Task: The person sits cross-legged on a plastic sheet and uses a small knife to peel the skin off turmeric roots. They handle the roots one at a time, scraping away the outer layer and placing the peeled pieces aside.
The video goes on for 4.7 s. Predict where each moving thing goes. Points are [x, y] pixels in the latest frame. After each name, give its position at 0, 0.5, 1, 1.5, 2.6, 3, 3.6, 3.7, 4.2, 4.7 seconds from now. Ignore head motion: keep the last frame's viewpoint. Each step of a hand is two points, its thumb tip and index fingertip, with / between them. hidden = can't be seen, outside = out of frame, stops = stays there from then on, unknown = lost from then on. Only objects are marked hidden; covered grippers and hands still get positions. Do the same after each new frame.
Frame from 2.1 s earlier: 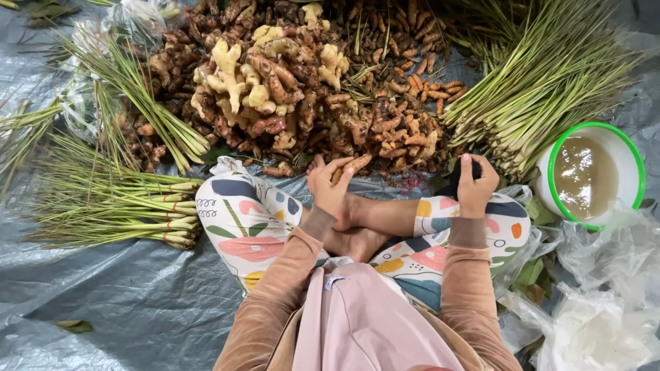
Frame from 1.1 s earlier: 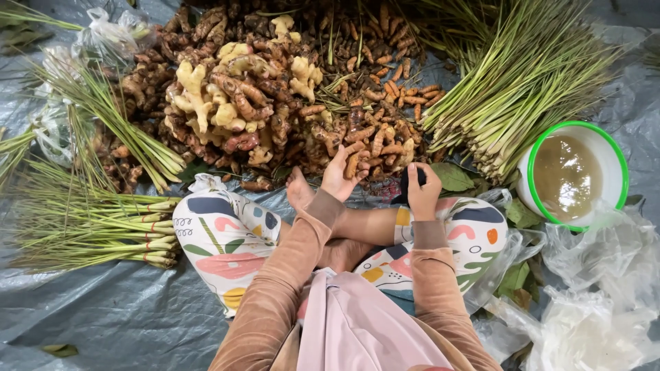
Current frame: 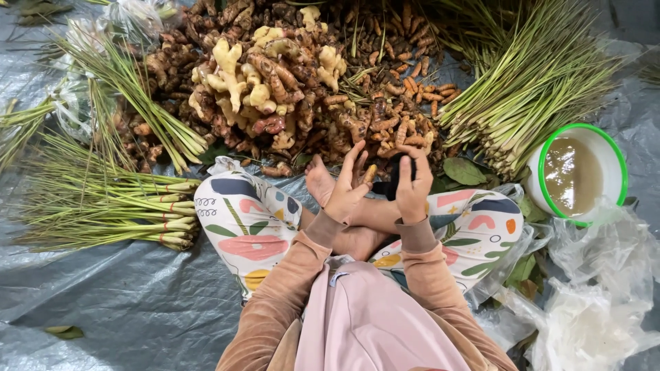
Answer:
black scrubbing cloth: [397, 177] [387, 187] [405, 184] [392, 188] [394, 186] [381, 175] [389, 191] [391, 190] [443, 180] [440, 181]
short orange turmeric root: [369, 176] [375, 173] [364, 168] [365, 168] [371, 170] [372, 175] [375, 183] [378, 181] [367, 158] [372, 139]
left hand: [369, 184]/[362, 144] [380, 185]/[369, 158] [362, 169]/[364, 159] [362, 170]/[367, 160] [361, 170]/[373, 165] [373, 180]/[377, 164] [376, 189]/[379, 170] [377, 191]/[376, 169] [369, 161]/[369, 147] [385, 129]/[382, 117]
right hand: [410, 155]/[399, 145] [395, 161]/[387, 163] [430, 160]/[414, 163] [406, 159]/[392, 164] [420, 165]/[401, 150] [379, 169]/[380, 146] [384, 167]/[379, 167] [390, 166]/[384, 168] [450, 158]/[445, 156] [444, 161]/[441, 159]

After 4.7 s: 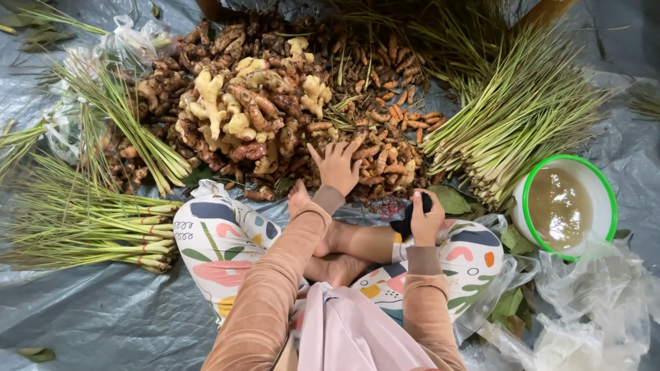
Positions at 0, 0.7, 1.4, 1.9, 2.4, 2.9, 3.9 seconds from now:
black scrubbing cloth: [415, 212] [416, 202] [414, 123] [425, 128] [415, 198] [386, 208] [352, 209]
short orange turmeric root: [349, 167] [357, 142] stops
long orange turmeric root: hidden hidden hidden hidden [393, 182] [350, 201] [334, 224]
left hand: [359, 160]/[356, 147] [342, 209]/[337, 208] [343, 195]/[334, 199] [343, 198]/[334, 201] [346, 202]/[347, 205] [342, 210]/[346, 199] [335, 231]/[335, 222]
right hand: [419, 193]/[416, 191] [419, 182]/[418, 180] [411, 125]/[414, 117] [426, 113]/[431, 108] [410, 179]/[409, 169] [394, 181]/[392, 166] [344, 205]/[348, 187]

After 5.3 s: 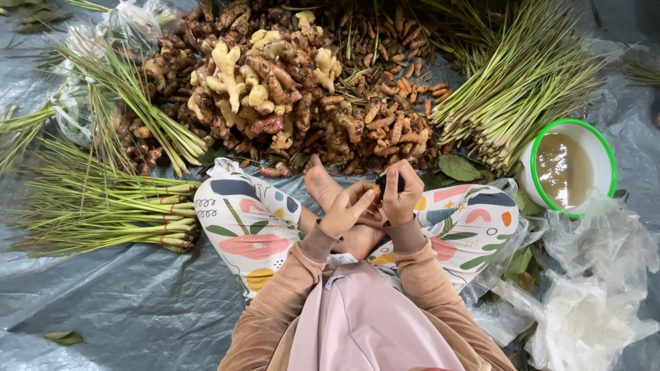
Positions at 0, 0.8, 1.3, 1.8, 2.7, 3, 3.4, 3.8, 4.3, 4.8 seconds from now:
black scrubbing cloth: [390, 183] [386, 181] [413, 172] [378, 181] [413, 170] [470, 162] [459, 150] [452, 150] [448, 149] [447, 154]
long orange turmeric root: [373, 203] [366, 191] [379, 180] [366, 192] [377, 178] [357, 106] hidden hidden hidden hidden
left hand: [377, 192]/[384, 192] [376, 194]/[376, 190] [364, 189]/[371, 182] [366, 191]/[370, 183] [367, 181]/[370, 171] [349, 112]/[348, 103] [341, 91]/[343, 84] [343, 99]/[340, 100] [349, 99]/[348, 97] [348, 85]/[349, 78]
right hand: [396, 167]/[383, 179] [378, 166]/[370, 168] [429, 157]/[413, 149] [378, 163]/[375, 181] [397, 159]/[399, 165] [461, 149]/[458, 155] [451, 137]/[451, 141] [443, 138]/[444, 141] [439, 140]/[439, 142] [438, 144]/[439, 145]

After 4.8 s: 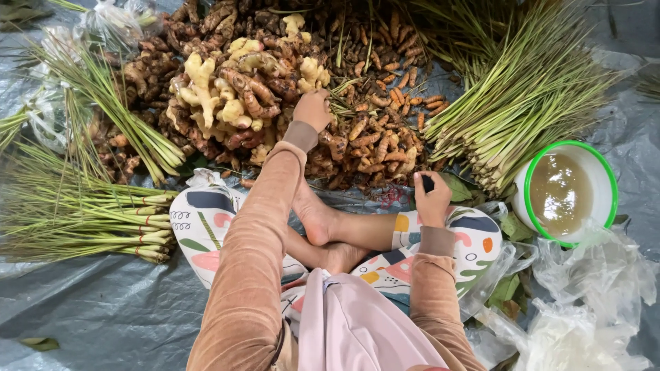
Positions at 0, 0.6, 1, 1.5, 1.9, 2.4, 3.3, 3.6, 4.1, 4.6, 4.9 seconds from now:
black scrubbing cloth: [426, 183] [449, 168] [462, 99] [452, 90] [446, 84] [444, 94] [441, 111] [429, 106] [442, 137] [388, 207] [387, 200]
knobby orange turmeric root: hidden hidden hidden hidden hidden hidden hidden [417, 116] [420, 121] [361, 189] [352, 185]
left hand: [327, 105]/[329, 96] [340, 199]/[329, 203] [340, 185]/[329, 191] [333, 176]/[324, 183] [333, 177]/[324, 184] [337, 179]/[328, 185] [338, 183]/[331, 187] [338, 182]/[332, 186] [325, 179]/[317, 184] [339, 195]/[352, 176] [333, 195]/[344, 185]
right hand: [417, 173]/[419, 174] [445, 157]/[440, 152] [451, 99]/[451, 93] [428, 104]/[433, 96] [440, 86]/[440, 87] [425, 101]/[431, 97] [435, 102]/[439, 103] [420, 107]/[426, 107] [434, 116]/[436, 113] [375, 184]/[380, 178] [374, 186]/[380, 172]

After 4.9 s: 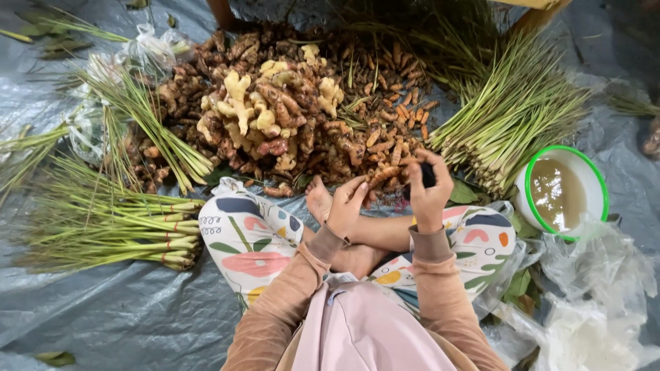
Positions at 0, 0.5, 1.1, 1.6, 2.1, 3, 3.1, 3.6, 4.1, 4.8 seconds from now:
black scrubbing cloth: [425, 176] [392, 182] [409, 192] [417, 194] [433, 184] [383, 189] [388, 186] [400, 193] [423, 190] [404, 190]
knobby orange turmeric root: [383, 175] [374, 183] [387, 180] [379, 182] [386, 190] [366, 192] [368, 193] [381, 186] [378, 185] [372, 178]
left hand: [366, 185]/[375, 176] [370, 183]/[377, 171] [385, 201]/[381, 166] [370, 192]/[379, 185] [382, 198]/[386, 183] [371, 190]/[375, 178] [365, 192]/[371, 181] stops
right hand: [413, 163]/[416, 153] [382, 165]/[372, 161] [418, 175]/[398, 171] [436, 191]/[420, 172] [453, 168]/[431, 164] [376, 175]/[366, 162] [386, 169]/[376, 160] [397, 182]/[398, 172] [439, 175]/[424, 172] [420, 179]/[401, 174]

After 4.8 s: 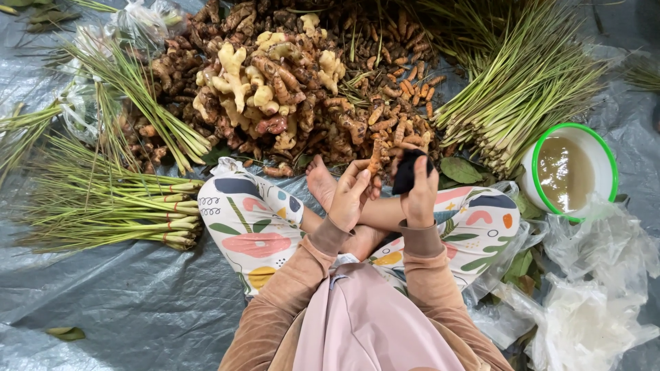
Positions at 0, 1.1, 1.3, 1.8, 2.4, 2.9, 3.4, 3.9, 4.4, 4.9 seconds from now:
black scrubbing cloth: [408, 171] [391, 184] [397, 178] [401, 177] [389, 183] [390, 191] [384, 180] [383, 179] [381, 178] [465, 166]
knobby orange turmeric root: [375, 158] [368, 174] [372, 172] [376, 172] [380, 166] [375, 166] [368, 186] [366, 167] [370, 194] [372, 176]
left hand: [368, 171]/[376, 164] [362, 167]/[364, 167] [367, 168]/[366, 162] [371, 172]/[369, 168] [362, 170]/[362, 167] [355, 169]/[357, 168] [371, 185]/[371, 179] [363, 171]/[368, 152] [371, 180]/[380, 187] [370, 182]/[378, 169]
right hand: [425, 159]/[406, 154] [375, 176]/[375, 172] [391, 174]/[385, 161] [390, 165]/[393, 160] [384, 178]/[375, 171] [383, 179]/[382, 175] [375, 166]/[384, 190] [374, 167]/[376, 169] [374, 168]/[368, 168] [460, 157]/[459, 160]

